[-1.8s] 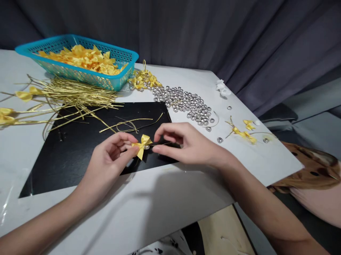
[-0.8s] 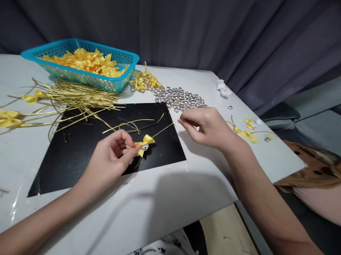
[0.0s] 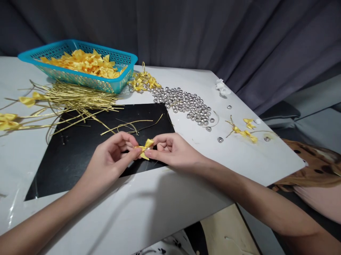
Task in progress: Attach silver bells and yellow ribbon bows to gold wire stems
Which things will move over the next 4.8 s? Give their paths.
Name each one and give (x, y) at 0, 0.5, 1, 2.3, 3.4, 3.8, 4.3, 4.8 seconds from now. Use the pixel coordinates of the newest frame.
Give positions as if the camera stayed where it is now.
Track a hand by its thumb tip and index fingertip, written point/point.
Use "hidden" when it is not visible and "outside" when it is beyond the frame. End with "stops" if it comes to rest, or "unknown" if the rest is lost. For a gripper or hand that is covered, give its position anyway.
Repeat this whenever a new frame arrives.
left hand: (144, 148)/(137, 147) (146, 150)/(144, 138) (147, 153)/(149, 148) (142, 148)/(142, 137) (141, 152)/(139, 143) (145, 147)/(140, 149) (144, 146)/(139, 148) (148, 151)/(139, 141)
right hand: (139, 157)/(150, 154) (139, 155)/(149, 153) (140, 158)/(151, 154) (148, 144)/(150, 152) (146, 148)/(151, 156) (141, 161)/(151, 160) (143, 156)/(148, 154) (143, 153)/(150, 151)

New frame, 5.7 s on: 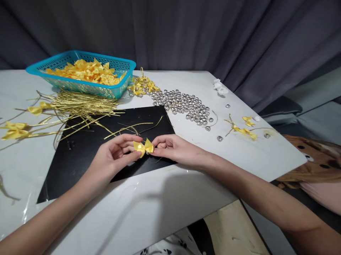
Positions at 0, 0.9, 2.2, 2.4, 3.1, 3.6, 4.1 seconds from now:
yellow ribbon bow with silver bell and gold wire: (144, 147) (143, 149) (144, 147) (145, 149) (145, 149) (143, 153) (133, 150)
left hand: (145, 150)/(143, 141) (150, 151)/(144, 146) (147, 152)/(144, 144) (147, 150)/(141, 142) (150, 154)/(143, 150) (153, 164)/(143, 150) (138, 155)/(135, 147)
right hand: (145, 154)/(150, 154) (145, 146)/(149, 148) (149, 148)/(149, 148) (148, 146)/(150, 149) (148, 148)/(149, 150) (144, 152)/(148, 152) (167, 147)/(165, 145)

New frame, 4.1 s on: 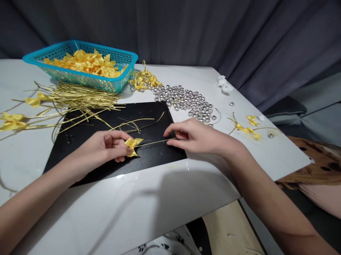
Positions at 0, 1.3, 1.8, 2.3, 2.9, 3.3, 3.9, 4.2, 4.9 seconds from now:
yellow ribbon bow with silver bell and gold wire: (133, 146) (137, 154) (141, 154) (142, 152) (144, 152) (137, 136) (136, 143) (136, 145) (140, 145)
left hand: (138, 151)/(135, 143) (137, 159)/(146, 147) (141, 154)/(144, 149) (144, 147)/(143, 150) (145, 147)/(144, 149) (137, 139)/(135, 135) (138, 138)/(131, 144) (137, 141)/(130, 135) (140, 144)/(136, 136)
right hand: (168, 143)/(166, 142) (146, 165)/(144, 157) (137, 163)/(142, 156) (138, 168)/(143, 159) (141, 161)/(147, 158) (156, 150)/(156, 145) (173, 134)/(175, 139) (169, 131)/(171, 135) (174, 128)/(173, 127)

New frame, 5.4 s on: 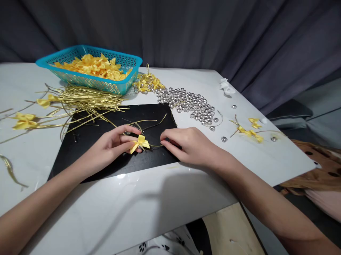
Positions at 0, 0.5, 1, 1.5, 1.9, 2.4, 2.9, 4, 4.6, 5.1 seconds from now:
yellow ribbon bow with silver bell and gold wire: (141, 143) (141, 143) (142, 148) (145, 148) (146, 148) (147, 149) (148, 146) (150, 147) (143, 145) (151, 147)
left hand: (141, 142)/(141, 134) (142, 143)/(137, 134) (145, 146)/(144, 143) (142, 150)/(148, 143) (144, 147)/(146, 146) (145, 148)/(146, 147) (148, 150)/(146, 146) (148, 150)/(149, 145) (142, 140)/(139, 148) (155, 143)/(143, 143)
right hand: (165, 142)/(163, 144) (160, 144)/(158, 142) (152, 152)/(147, 148) (152, 149)/(151, 146) (153, 155)/(147, 157) (154, 155)/(145, 155) (152, 154)/(150, 150) (149, 145)/(154, 146) (183, 133)/(181, 136) (153, 150)/(156, 142)

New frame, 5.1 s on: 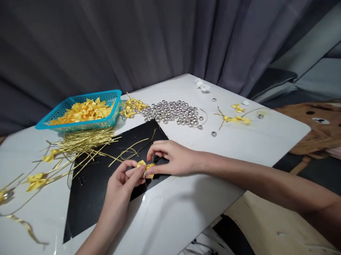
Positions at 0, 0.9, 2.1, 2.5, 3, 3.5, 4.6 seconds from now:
yellow ribbon bow with silver bell and gold wire: (146, 169) (151, 169) (148, 167) (148, 166) (147, 164) (143, 163) (134, 159)
left hand: (147, 164)/(139, 167) (154, 168)/(151, 167) (149, 168)/(142, 165) (148, 167)/(141, 164) (147, 166)/(142, 162) (142, 166)/(137, 165) (135, 164)/(129, 161)
right hand: (148, 171)/(150, 161) (152, 164)/(156, 163) (149, 172)/(154, 169) (149, 172)/(155, 172) (154, 164)/(151, 164) (168, 116)/(171, 118) (159, 151)/(161, 152)

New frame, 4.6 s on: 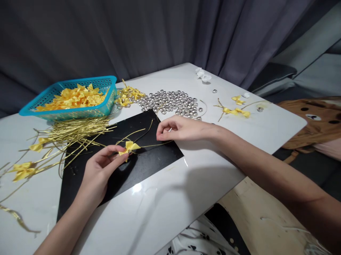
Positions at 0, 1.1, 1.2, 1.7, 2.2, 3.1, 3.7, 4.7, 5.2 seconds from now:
yellow ribbon bow with silver bell and gold wire: (129, 148) (139, 152) (137, 153) (138, 151) (130, 147) (137, 153) (138, 155) (141, 155) (140, 157)
left hand: (131, 153)/(124, 151) (137, 153)/(132, 157) (135, 152)/(129, 158) (135, 150)/(129, 155) (131, 149)/(123, 156) (132, 156)/(132, 157) (135, 159)/(132, 161) (138, 156)/(135, 155) (141, 163)/(136, 157)
right hand: (156, 140)/(158, 142) (151, 136)/(151, 138) (151, 135)/(152, 138) (143, 173)/(145, 159) (184, 98)/(179, 99) (159, 111)/(159, 129) (147, 158)/(135, 162) (147, 150)/(146, 152) (147, 154)/(146, 157)

